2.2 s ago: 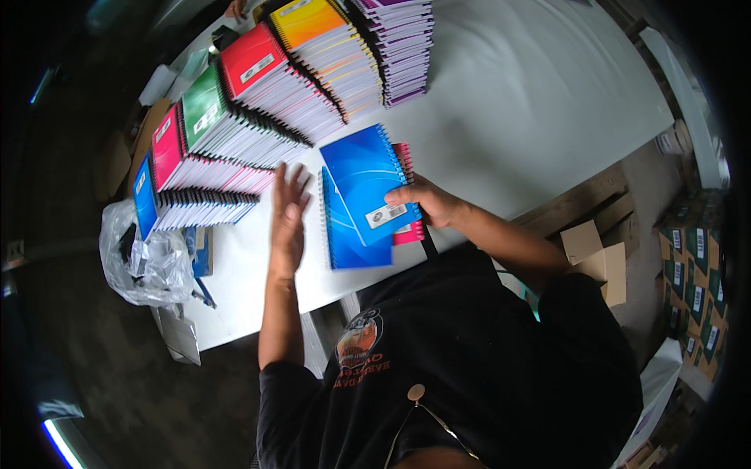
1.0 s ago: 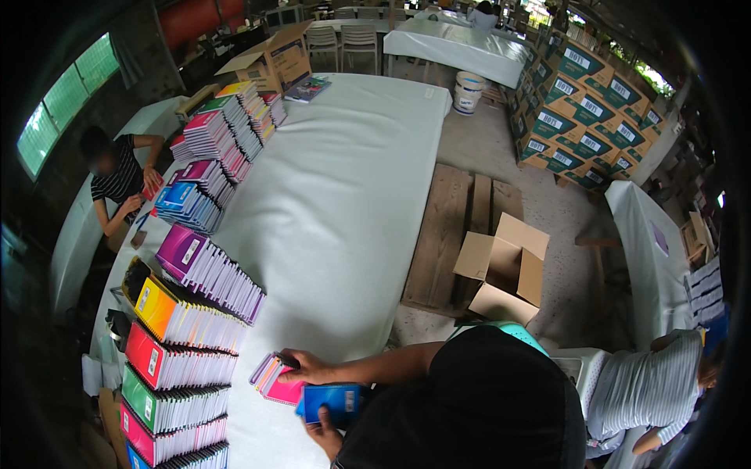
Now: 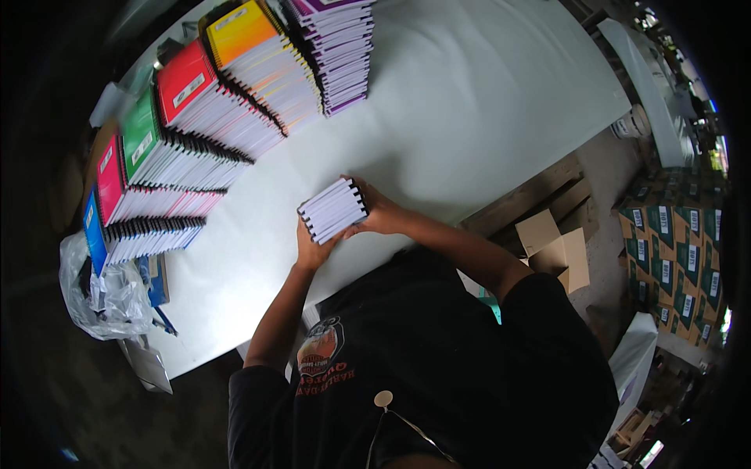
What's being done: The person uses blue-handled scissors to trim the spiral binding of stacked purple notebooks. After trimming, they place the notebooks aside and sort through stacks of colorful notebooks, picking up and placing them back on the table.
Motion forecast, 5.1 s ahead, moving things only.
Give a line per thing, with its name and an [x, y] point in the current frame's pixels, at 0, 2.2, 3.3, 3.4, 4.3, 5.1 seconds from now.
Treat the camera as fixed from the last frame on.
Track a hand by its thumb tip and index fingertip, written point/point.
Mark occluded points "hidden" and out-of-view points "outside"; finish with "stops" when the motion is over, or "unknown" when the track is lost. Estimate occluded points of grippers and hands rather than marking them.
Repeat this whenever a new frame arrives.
bundle of assorted spiral notebooks: [332, 211] [414, 72] stops
bundle of assorted spiral notebooks: hidden [391, 108] [280, 223] [275, 213] [287, 196] [328, 180]
left hand: [346, 229]/[325, 202] [338, 102]/[342, 74] [188, 201]/[167, 179] [141, 190]/[109, 177] [224, 220]/[218, 197] [292, 200]/[247, 156]
right hand: [345, 236]/[340, 184] [386, 54]/[353, 62] [270, 192]/[257, 209] [267, 181]/[250, 203] [298, 148]/[271, 165] [335, 191]/[312, 159]

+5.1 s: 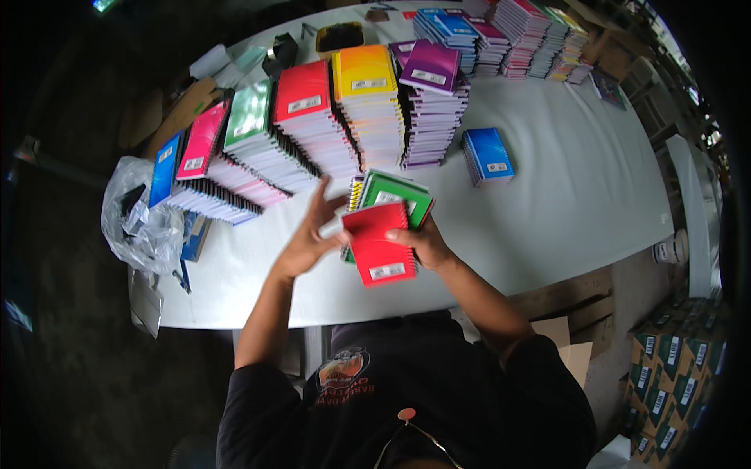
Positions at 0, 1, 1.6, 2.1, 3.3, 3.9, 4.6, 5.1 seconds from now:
bundle of assorted spiral notebooks: [387, 225] [368, 252] [352, 249] [378, 244] [365, 276] [381, 236] [378, 256] [381, 256]
blue spiral notebook: hidden [166, 171] [137, 160] [364, 218] [377, 319] [344, 249] hidden hidden
left hand: [353, 229]/[329, 176] [318, 233]/[299, 213] [137, 198]/[134, 191] [339, 252]/[342, 235] [294, 344]/[326, 345] [270, 225]/[243, 181] [384, 277]/[366, 237] [386, 273]/[371, 248]
right hand: [390, 236]/[380, 203] [378, 249]/[372, 233] [366, 237]/[356, 233] [390, 236]/[376, 228] [393, 263]/[350, 281] [381, 263]/[379, 219] [375, 280]/[384, 240] [455, 105]/[442, 74]

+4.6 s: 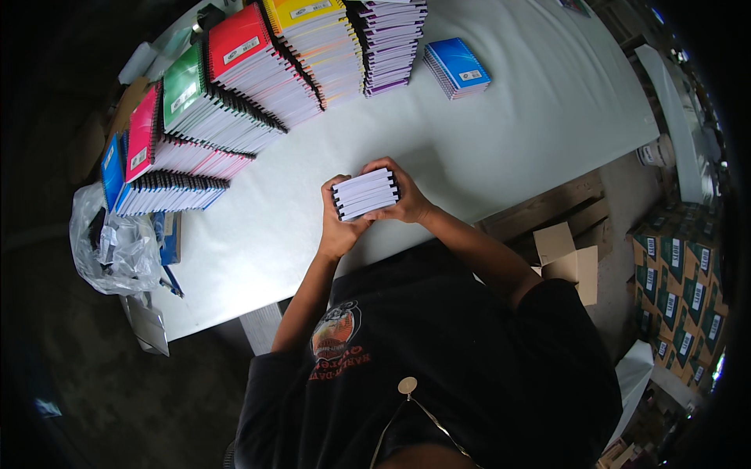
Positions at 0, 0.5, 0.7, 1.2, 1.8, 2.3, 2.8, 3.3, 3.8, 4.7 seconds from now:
yellow spiral notebook: [304, 9] [304, 9] [304, 9] [323, 49] [422, 102] [344, 151] [365, 184] [359, 189] [359, 189] hidden
blue spiral notebook: hidden hidden hidden hidden [350, 178] [268, 185] [265, 201] [299, 161] [337, 209] hidden
left hand: [376, 215]/[346, 177] [377, 211]/[354, 188] [378, 211]/[355, 186] [380, 210]/[357, 187] [353, 188]/[328, 188] [267, 192]/[270, 191] [261, 207]/[261, 202] [284, 191]/[278, 171] [332, 182]/[348, 173] [386, 221]/[334, 160]
right hand: [368, 221]/[366, 175] [414, 15]/outside [401, 10]/outside [354, 52]/[338, 35] [473, 111]/[472, 95] [390, 118]/[382, 112] [351, 211]/[349, 200] [421, 197]/[410, 192] [396, 165]/[389, 160] [393, 213]/[388, 147]

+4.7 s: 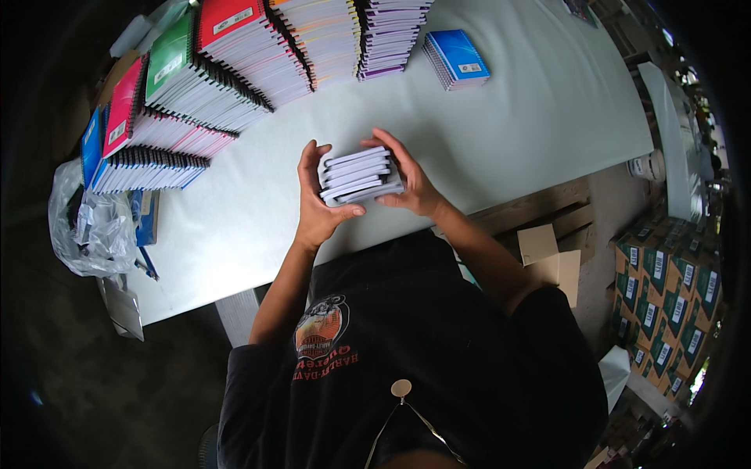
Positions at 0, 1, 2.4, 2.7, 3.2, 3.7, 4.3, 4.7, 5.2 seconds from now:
bundle of assorted spiral notebooks: [358, 176] [463, 58] [466, 39] stops
bundle of assorted spiral notebooks: hidden hidden [423, 67] [397, 106] [351, 117] [316, 111] [325, 135] [345, 133] [339, 127]
blue spiral notebook: hidden [469, 56] [469, 34] stops
left hand: [370, 206]/[318, 139] [433, 70]/[383, 11] [326, 3]/outside [340, 50]/[365, 31] [292, 99]/[303, 73] [284, 123]/[274, 100] [259, 121]/[283, 94] [271, 107]/[300, 79] outside
right hand: [377, 198]/[376, 129] [463, 58]/[464, 51] [443, 53]/[417, 50] [428, 52]/[381, 67] [373, 71]/[329, 87] [335, 79]/[303, 88] [336, 115]/[308, 120] [374, 88]/[333, 100] [364, 86]/[328, 95]

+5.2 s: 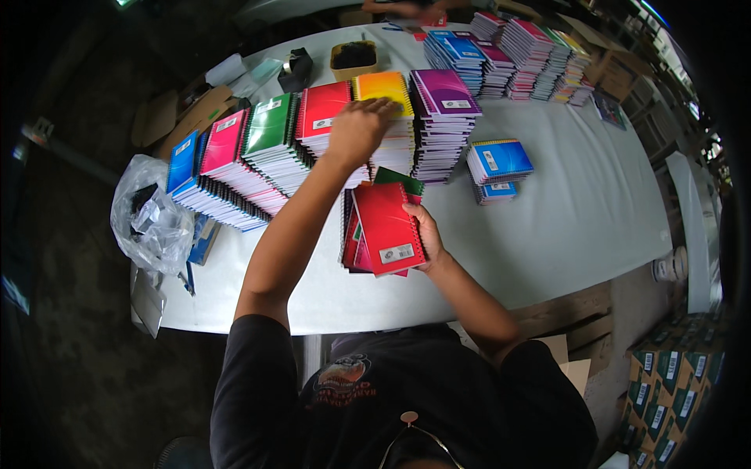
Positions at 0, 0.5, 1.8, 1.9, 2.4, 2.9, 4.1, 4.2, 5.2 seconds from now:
bundle of assorted spiral notebooks: [385, 227] [395, 230] [401, 249] [402, 251] [407, 264] [400, 262] [365, 263] [378, 248] [410, 257]
left hand: [380, 116]/[385, 98] [379, 247]/[362, 197] [400, 278]/[393, 245] [398, 280]/[394, 246] [410, 284]/[399, 249] [383, 270]/[376, 250] [224, 174]/[201, 145] [199, 188]/[186, 179] [388, 276]/[390, 238]
right hand: [409, 200]/[382, 200] [395, 253]/[407, 208] [407, 273]/[420, 258] [406, 278]/[420, 260] [401, 287]/[419, 246] [406, 266]/[399, 249] [380, 257]/[360, 258] [388, 246]/[370, 245] [405, 283]/[421, 232]

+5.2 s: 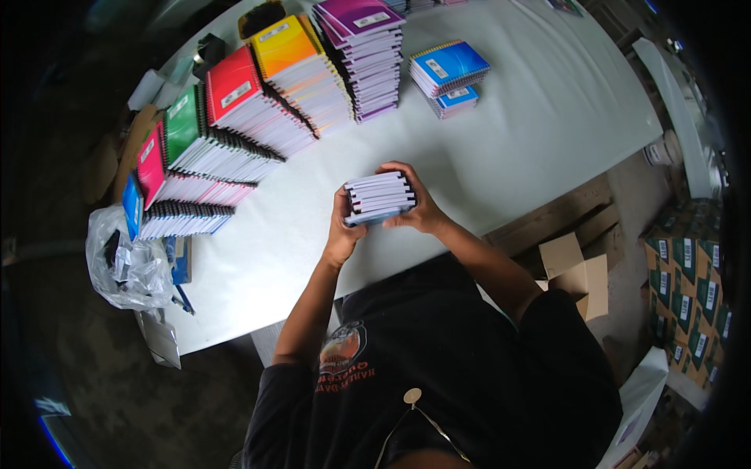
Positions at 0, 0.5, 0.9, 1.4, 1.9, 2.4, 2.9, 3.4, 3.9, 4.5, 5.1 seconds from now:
bundle of assorted spiral notebooks: [379, 197] [392, 184] [450, 36] [444, 48] stops
bundle of assorted spiral notebooks: hidden hidden hidden [351, 9] [440, 50] [453, 74] [412, 116] [386, 124] [354, 150] [326, 163] [328, 167]
left hand: [363, 224]/[353, 184] [394, 217]/[390, 185] [461, 54]/[412, 47] [367, 35]/[355, 9] [360, 39]/[350, 19] [409, 90]/[419, 55] [338, 77]/[336, 64] [252, 109]/[242, 74] [207, 144]/[193, 129] [278, 180]/[270, 139] [280, 185]/[272, 161]
right hand: [381, 228]/[382, 167] [409, 210]/[412, 165] [474, 47]/[469, 55] [450, 15]/[442, 16] [449, 28]/[425, 31] [464, 50]/[441, 46] [443, 62]/[399, 77] [398, 99]/[377, 95] [361, 122]/[342, 128] [347, 113]/[321, 121] [330, 137]/[316, 141]

